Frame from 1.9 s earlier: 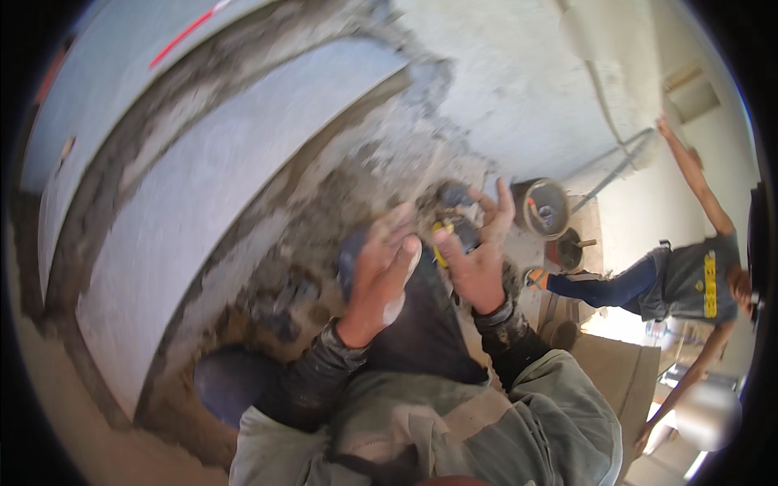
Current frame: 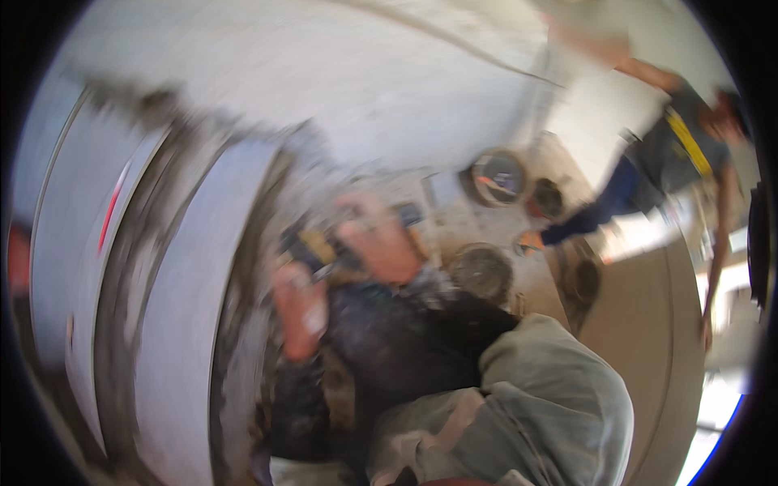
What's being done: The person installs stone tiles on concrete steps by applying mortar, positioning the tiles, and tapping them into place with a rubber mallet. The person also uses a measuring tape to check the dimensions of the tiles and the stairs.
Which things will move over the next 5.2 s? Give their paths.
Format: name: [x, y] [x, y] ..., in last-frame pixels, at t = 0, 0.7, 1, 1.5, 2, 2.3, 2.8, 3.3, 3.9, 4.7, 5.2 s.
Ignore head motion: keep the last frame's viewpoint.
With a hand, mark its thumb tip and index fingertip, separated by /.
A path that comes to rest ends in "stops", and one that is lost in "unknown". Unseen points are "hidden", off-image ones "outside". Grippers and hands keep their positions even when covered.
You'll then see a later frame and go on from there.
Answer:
black and yellow tape measure: [316, 247] [335, 313] [321, 328] [319, 339] [266, 306] [172, 116] [166, 134] [154, 131] [163, 148] [165, 148] [131, 93]
left hand: [304, 269]/[296, 249] [281, 322]/[307, 297] [282, 320]/[301, 312] [265, 320]/[282, 315] [195, 368]/[205, 352] [165, 370]/[169, 349] [220, 365]/[187, 356] [225, 367]/[188, 356] stops
right hand: [335, 242]/[337, 203] [349, 340]/[303, 255] [337, 350]/[277, 282] [336, 364]/[267, 314] [324, 309]/[241, 265] [212, 138]/[161, 147] [139, 44]/[124, 49] [123, 84]/[114, 84] [134, 98]/[119, 96] [135, 93]/[124, 94] [154, 86]/[130, 93]

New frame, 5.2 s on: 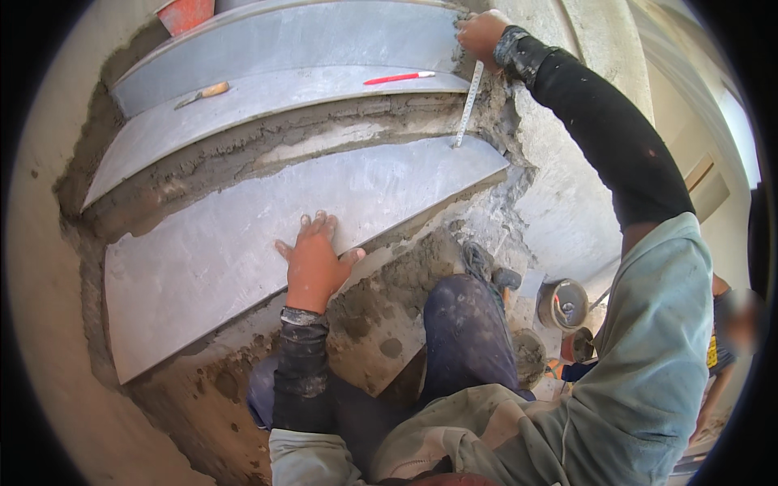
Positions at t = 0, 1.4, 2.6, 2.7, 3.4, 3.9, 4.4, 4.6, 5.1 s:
black and yellow tape measure: [477, 44] [93, 211] [95, 221] [95, 224] [94, 221] [83, 242] [526, 369] [508, 382] [520, 282]
left hand: [357, 255]/[328, 219] [218, 258]/[194, 251] unknown
right hand: [493, 59]/[475, 43] [86, 116]/[80, 109] [76, 169]/[66, 170] [75, 170]/[66, 171] [71, 171]/[66, 171] [108, 152]/[91, 141] [528, 357]/[528, 358] [510, 366]/[507, 370] [513, 275]/[529, 278]

